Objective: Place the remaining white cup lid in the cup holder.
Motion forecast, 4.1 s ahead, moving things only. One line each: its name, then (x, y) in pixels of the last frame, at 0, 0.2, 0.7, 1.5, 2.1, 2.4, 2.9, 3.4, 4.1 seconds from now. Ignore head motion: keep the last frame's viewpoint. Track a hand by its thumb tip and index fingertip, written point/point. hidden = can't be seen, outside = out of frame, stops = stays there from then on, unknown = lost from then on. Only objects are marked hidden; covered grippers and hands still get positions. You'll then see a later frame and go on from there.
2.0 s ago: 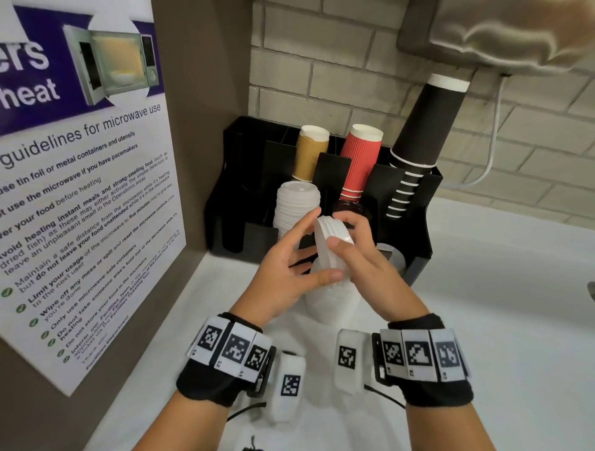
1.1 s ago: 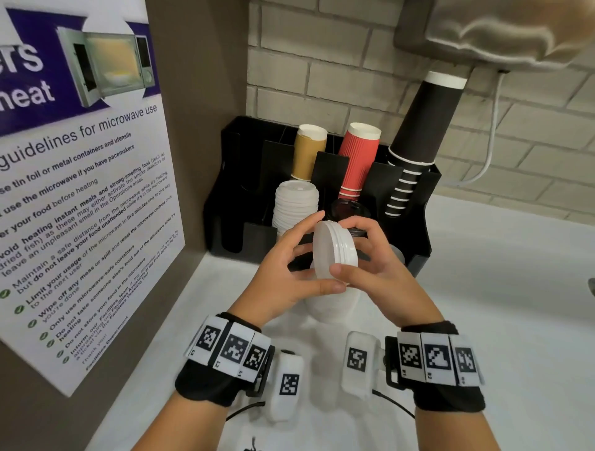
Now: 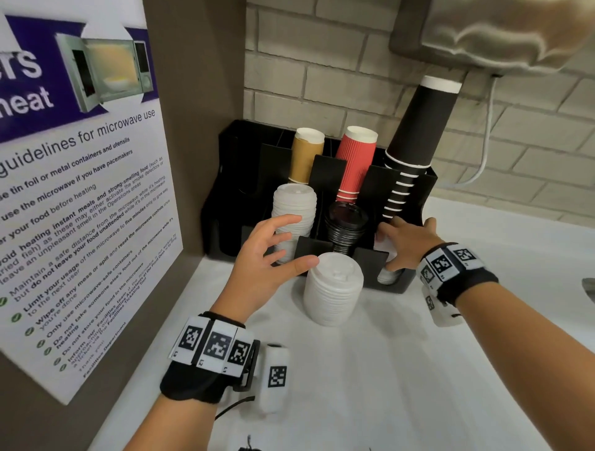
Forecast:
small stack of white cup lids: (385, 247) (388, 261) (387, 262) (394, 257) (394, 257) (394, 257) (394, 257) (394, 257) hidden
small stack of white cup lids: (336, 272) (336, 272) (336, 272) (330, 271) (330, 253) (330, 257) (336, 259) (407, 217) (386, 253)
left hand: (314, 261)/(301, 218) (315, 262)/(303, 220) (306, 250)/(298, 221) (297, 250)/(293, 225) (336, 285)/(315, 214) (335, 290)/(319, 217) (340, 294)/(325, 220) (290, 241)/(286, 218) (287, 238)/(287, 224)
right hand: (386, 268)/(381, 238) (388, 275)/(380, 247) (399, 256)/(381, 250) (316, 293)/(331, 253) (325, 258)/(329, 221) (333, 265)/(333, 225) (331, 281)/(336, 232) (399, 235)/(403, 198) (381, 275)/(381, 245)

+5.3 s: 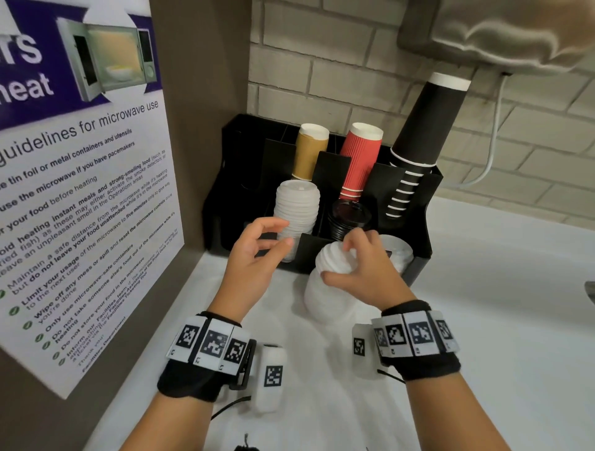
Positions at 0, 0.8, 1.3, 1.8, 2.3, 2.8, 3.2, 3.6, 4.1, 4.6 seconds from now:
small stack of white cup lids: (336, 260) (331, 255) (335, 256) (412, 208) (393, 236) (389, 243) (391, 241) (398, 242) stops
small stack of white cup lids: hidden hidden hidden (336, 281) (336, 281) (336, 281) (336, 281) (336, 281) (328, 277) (335, 257)
left hand: (290, 240)/(290, 222) (336, 281)/(322, 218) (340, 291)/(325, 218) (315, 257)/(298, 216) (309, 251)/(303, 225) (307, 252)/(303, 226) (306, 253)/(302, 227) (300, 251)/(299, 229) (295, 249)/(294, 229) (337, 288)/(319, 221)
right hand: (322, 277)/(343, 251) (329, 258)/(329, 226) (328, 278)/(335, 229) (392, 220)/(413, 181) (393, 260)/(389, 224) (385, 263)/(383, 232) (399, 265)/(390, 236) (353, 263)/(363, 255) (315, 298)/(335, 266) (324, 254)/(328, 217)

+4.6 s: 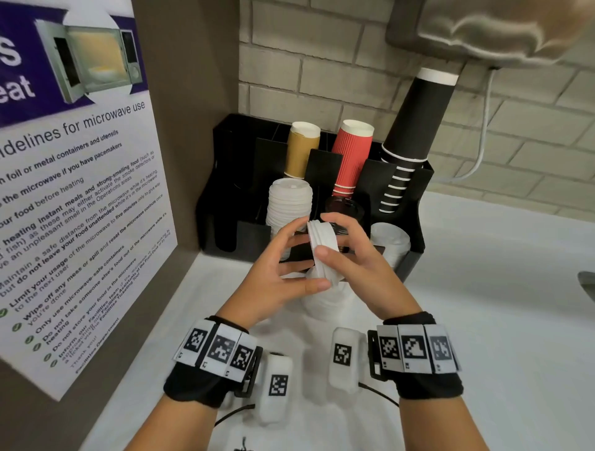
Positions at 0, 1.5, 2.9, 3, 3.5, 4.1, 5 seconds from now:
small stack of white cup lids: (324, 252) (390, 220) (386, 229) (384, 231) (391, 231) stops
small stack of white cup lids: hidden (327, 283) (327, 283) (327, 283) (319, 283) (325, 248) (325, 254)
left hand: (329, 284)/(310, 218) (308, 265)/(296, 225) (302, 256)/(296, 231) (299, 255)/(294, 231) (293, 255)/(293, 233) (323, 286)/(306, 220) (332, 296)/(316, 219)
right hand: (315, 251)/(319, 214) (386, 239)/(389, 207) (388, 251)/(385, 220) (375, 249)/(373, 228) (308, 305)/(327, 275) (319, 266)/(330, 228) (315, 280)/(322, 226)

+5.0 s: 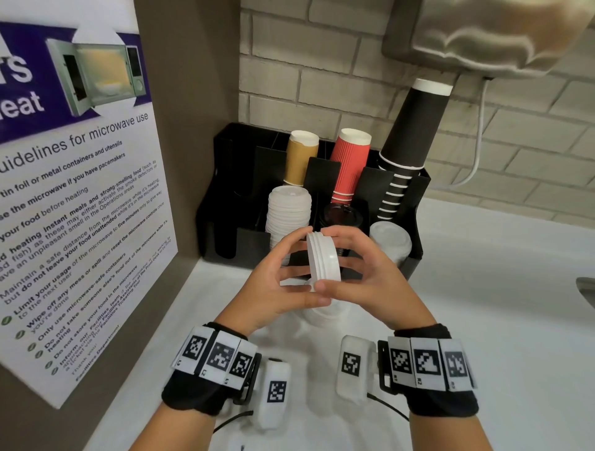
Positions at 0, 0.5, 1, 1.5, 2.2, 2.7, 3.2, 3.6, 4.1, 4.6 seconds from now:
small stack of white cup lids: (324, 261) (405, 210) (386, 228) stops
small stack of white cup lids: hidden (324, 295) (324, 295) (324, 295) (324, 295) (313, 296) (312, 257) (312, 260) (320, 258) (398, 212)
left hand: (331, 302)/(315, 227) (294, 259)/(289, 233) (293, 258)/(290, 237) (293, 257)/(291, 236) (288, 256)/(286, 237) (286, 255)/(284, 235) (316, 292)/(299, 222) (319, 294)/(307, 224) (323, 292)/(305, 221) (296, 252)/(292, 230)
right hand: (314, 287)/(321, 233) (393, 222)/(400, 191) (384, 247)/(375, 210) (379, 244)/(379, 210) (316, 306)/(318, 269) (311, 327)/(308, 280) (308, 278)/(306, 230) (312, 280)/(313, 229) (314, 274)/(322, 229) (387, 229)/(391, 194)

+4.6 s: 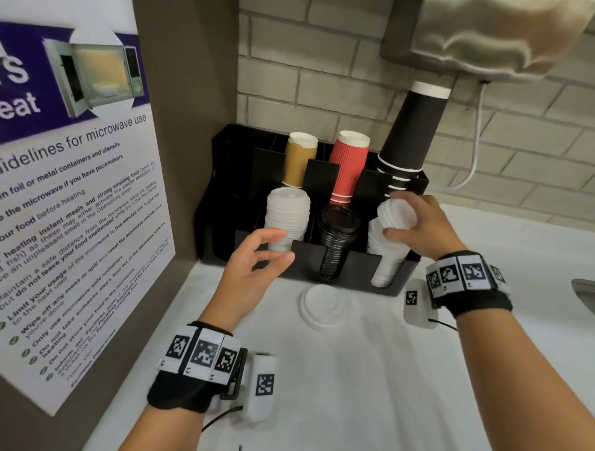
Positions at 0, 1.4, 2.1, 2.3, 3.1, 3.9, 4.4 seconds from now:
small stack of white cup lids: (397, 215) (382, 227) (388, 229) (388, 229) (388, 229) (388, 229) hidden
white cup lid: (324, 306) (324, 306) (324, 306) (308, 306) (307, 256) (390, 212) (383, 224)
left hand: (295, 254)/(291, 233) (293, 259)/(291, 240) (288, 257)/(287, 238) (288, 257)/(287, 238) (320, 296)/(305, 220) (286, 256)/(286, 235) (290, 259)/(291, 240)
right hand: (386, 232)/(390, 196) (377, 239)/(381, 208) (315, 280)/(316, 261) (301, 331)/(302, 286) (306, 276)/(301, 225) (381, 224)/(379, 195) (373, 228)/(375, 205)

